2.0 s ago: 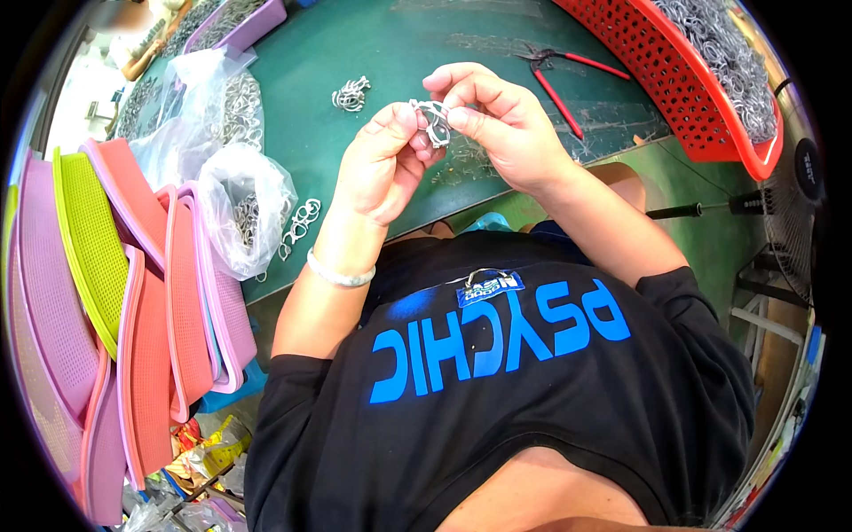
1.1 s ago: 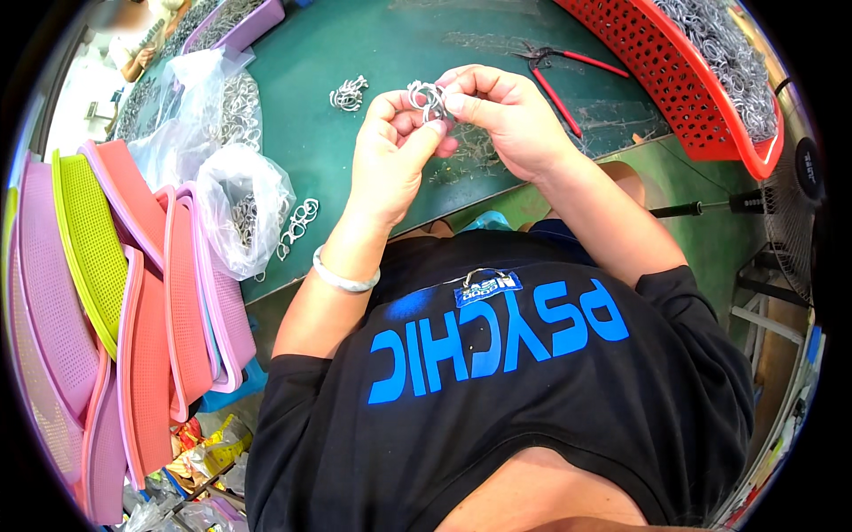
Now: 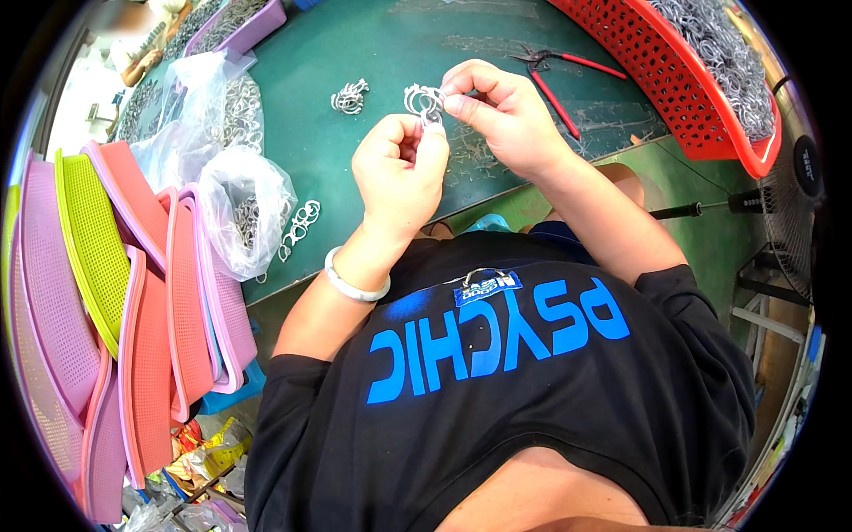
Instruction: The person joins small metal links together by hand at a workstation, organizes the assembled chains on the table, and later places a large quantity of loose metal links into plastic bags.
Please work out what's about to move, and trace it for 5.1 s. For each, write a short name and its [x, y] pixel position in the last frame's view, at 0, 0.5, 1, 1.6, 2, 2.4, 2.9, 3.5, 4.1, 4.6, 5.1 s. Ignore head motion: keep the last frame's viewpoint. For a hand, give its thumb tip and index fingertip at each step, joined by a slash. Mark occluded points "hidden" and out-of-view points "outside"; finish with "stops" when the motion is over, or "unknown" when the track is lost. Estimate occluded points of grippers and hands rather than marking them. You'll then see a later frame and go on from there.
small bunch of silver metal rings: [425, 102] [424, 109] [433, 110] [410, 124] [402, 76] [426, 87] [418, 93] [416, 95] [417, 100] [414, 81] [425, 82]
left hand: [435, 125]/[434, 134] [393, 116]/[410, 117] [414, 111]/[430, 114] [400, 119]/[405, 126] [383, 66]/[393, 70] [419, 68]/[418, 74] [406, 78]/[408, 84] [406, 81]/[410, 85] [399, 89]/[415, 91] [393, 81]/[408, 78] [405, 83]/[413, 75]
right hand: [448, 102]/[448, 104] [455, 103]/[452, 102] [456, 101]/[451, 97] [464, 80]/[456, 85] [453, 82]/[447, 93] [443, 76]/[442, 90] [423, 84]/[423, 90] [422, 89]/[425, 95] unknown

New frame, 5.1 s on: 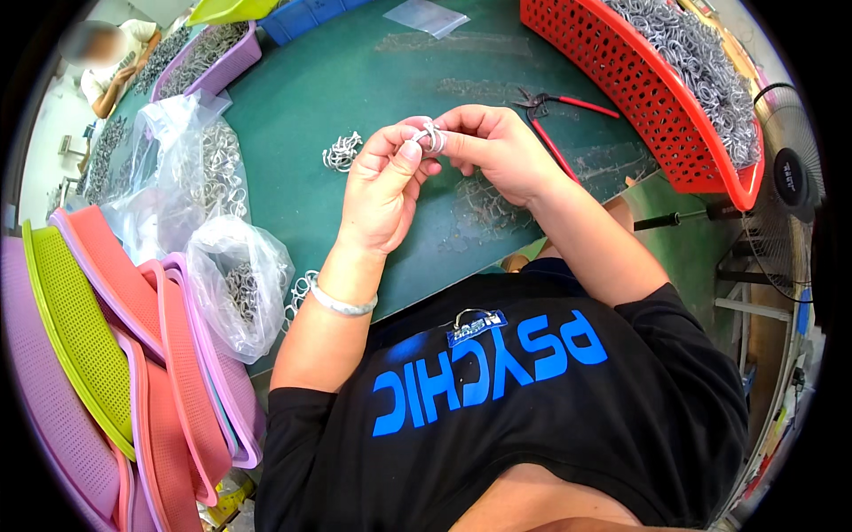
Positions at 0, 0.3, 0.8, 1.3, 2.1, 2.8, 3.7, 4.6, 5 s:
small bunch of silver metal rings: [430, 138] [428, 138] [429, 141] [431, 141] [429, 137] [452, 166] hidden hidden hidden
tangled cluster of silver metal links: [342, 152] [342, 152] [342, 152] [342, 152] [342, 152] [342, 152] [359, 159] [426, 202] [433, 196]
left hand: [410, 142]/[419, 132] [411, 143]/[422, 136] [408, 139]/[422, 137] [411, 139]/[427, 136] [420, 150]/[426, 151] [452, 163]/[454, 158] [240, 263]/[223, 252] [437, 203]/[419, 180] [428, 199]/[419, 188]
right hand: [434, 139]/[429, 137] [442, 133]/[440, 129] [453, 132]/[449, 127] [452, 133]/[446, 126] [440, 126]/[434, 118] [173, 31]/[183, 21] [379, 155]/[370, 141] [445, 195]/[435, 183] [456, 175]/[443, 169]

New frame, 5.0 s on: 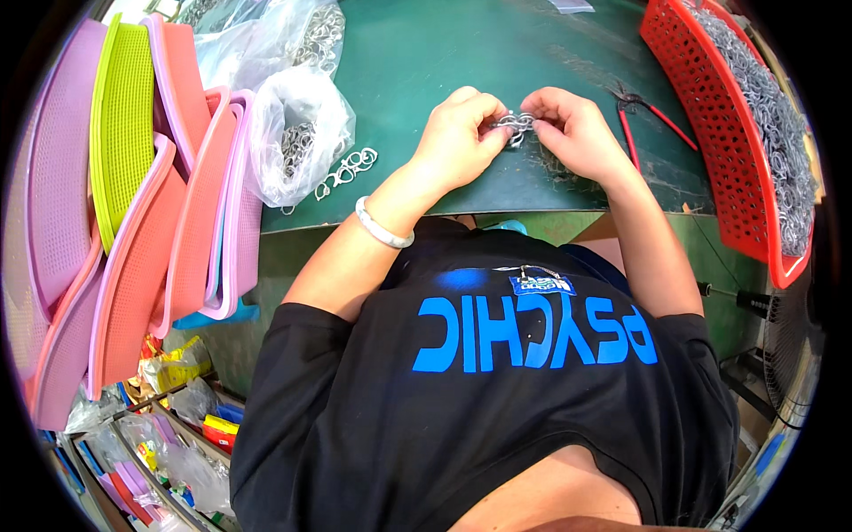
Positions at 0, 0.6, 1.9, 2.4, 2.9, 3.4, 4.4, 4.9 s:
tangled cluster of silver metal links: [514, 126] [512, 102] [520, 109] [545, 74] [537, 82] [529, 105] [520, 100] [518, 94]
left hand: [506, 132]/[501, 119] [473, 125]/[469, 107] [498, 125]/[491, 101] [473, 115]/[467, 97] [492, 121]/[486, 84] [519, 127]/[519, 98] [514, 121]/[511, 96] [505, 99]/[506, 88]
right hand: [538, 124]/[529, 115] [546, 100]/[534, 82] [531, 119]/[529, 98] [553, 95]/[553, 62] [547, 103]/[537, 57] [538, 119]/[533, 61] [541, 116]/[529, 65] [535, 106]/[526, 66]

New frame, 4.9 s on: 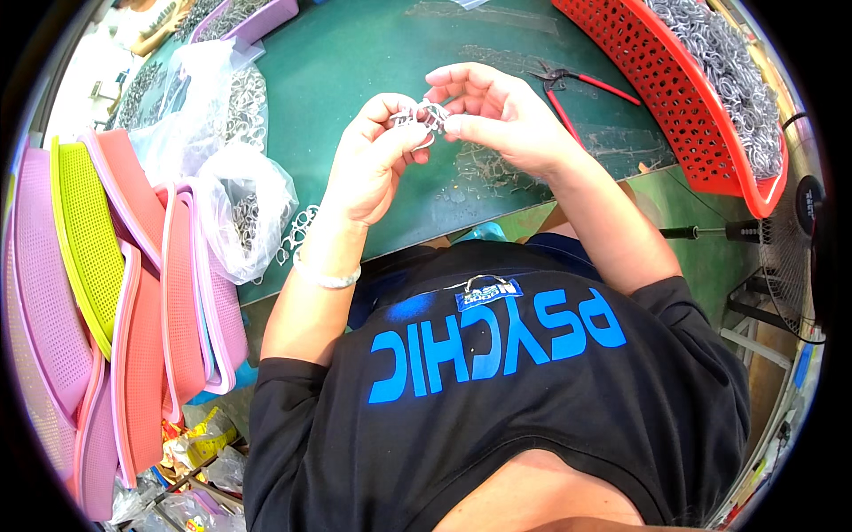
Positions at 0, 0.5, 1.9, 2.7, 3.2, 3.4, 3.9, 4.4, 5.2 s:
tangled cluster of silver metal links: [422, 120] [421, 121] [420, 118] [408, 126] [417, 132] [413, 124] [432, 136] [430, 135] [437, 123]
left hand: [418, 125]/[418, 112] [411, 117]/[419, 111] [398, 109]/[415, 110] [378, 116]/[412, 114] [392, 128]/[410, 116] [388, 123]/[404, 113] [413, 143]/[418, 129] [413, 140]/[414, 121] [419, 133]/[415, 116]
right hand: [450, 122]/[432, 82] [452, 119]/[432, 78] [450, 129]/[448, 121] [435, 121]/[431, 113] [440, 115]/[436, 110] [440, 108]/[434, 102] [444, 118]/[433, 114] [448, 124]/[444, 122] [454, 110]/[450, 106]

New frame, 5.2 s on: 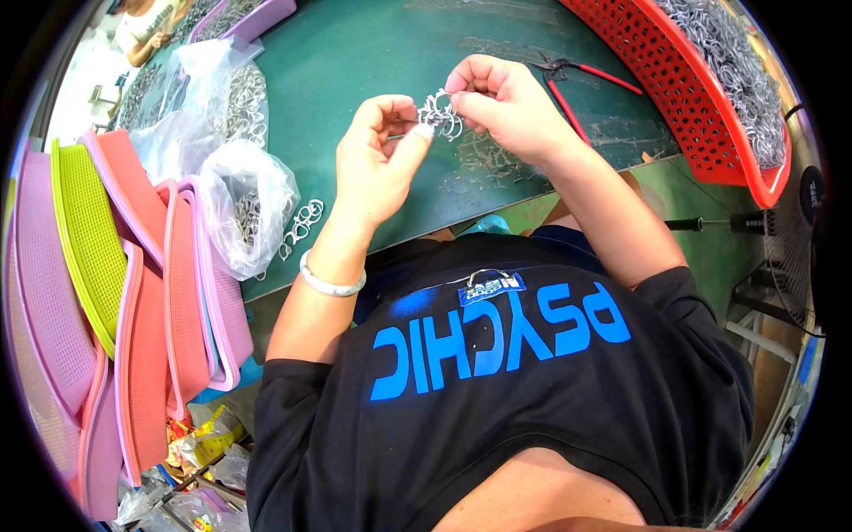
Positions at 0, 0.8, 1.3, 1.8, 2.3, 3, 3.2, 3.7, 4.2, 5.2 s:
tangled cluster of silver metal links: [438, 114] [443, 109] [423, 108] [423, 114] [412, 120] [418, 112] [412, 115] [416, 115] [413, 121] [410, 127]
left hand: [420, 125]/[415, 107] [417, 121]/[422, 102] [408, 121]/[413, 123] [401, 127]/[409, 129] [374, 117]/[385, 119] [397, 116]/[403, 112] [394, 120]/[402, 113] [398, 121]/[402, 117] [390, 125]/[403, 122] [392, 132]/[383, 117]
right hand: [455, 101]/[450, 97] [458, 94]/[453, 92] [448, 114]/[442, 99] [441, 107]/[432, 94] [437, 107]/[430, 105] [449, 101]/[443, 93] [447, 104]/[438, 98] [448, 102]/[441, 95] [438, 108]/[433, 107] [427, 101]/[416, 94]

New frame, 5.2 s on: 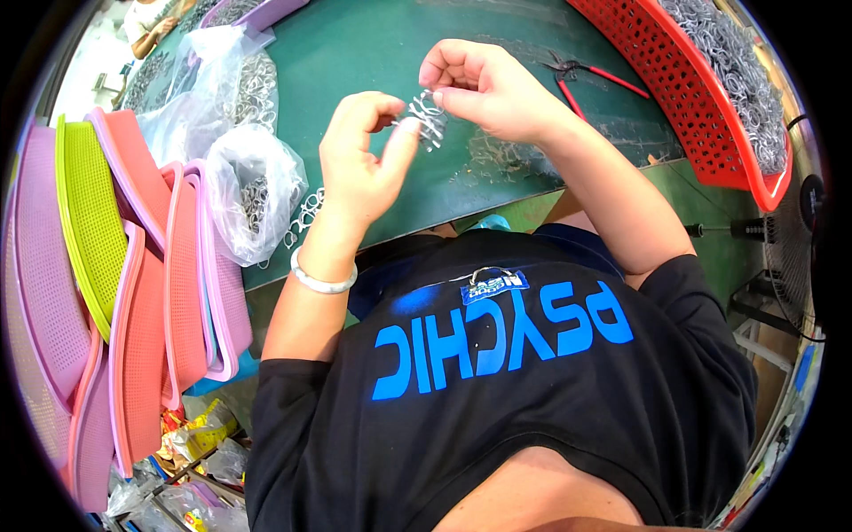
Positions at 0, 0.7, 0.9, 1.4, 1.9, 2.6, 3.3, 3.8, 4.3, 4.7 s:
tangled cluster of silver metal links: [423, 118] [410, 107] [414, 106] [415, 113] [419, 115] [412, 114] [412, 120] [413, 117] [417, 114] [430, 107]
left hand: [406, 122]/[398, 107] [411, 126]/[395, 94] [410, 127]/[400, 97] [391, 118]/[401, 108] [391, 123]/[389, 124] [393, 122]/[394, 137] [397, 129]/[400, 140] [391, 126]/[390, 147] [392, 122]/[392, 145] [419, 130]/[410, 91]
right hand: [441, 94]/[431, 86] [430, 95]/[421, 86] [432, 93]/[421, 83] [436, 96]/[423, 82] [438, 97]/[428, 84] [437, 109]/[425, 86] [448, 110]/[421, 89] [443, 106]/[422, 84] [447, 102]/[431, 96] [446, 95]/[436, 89]

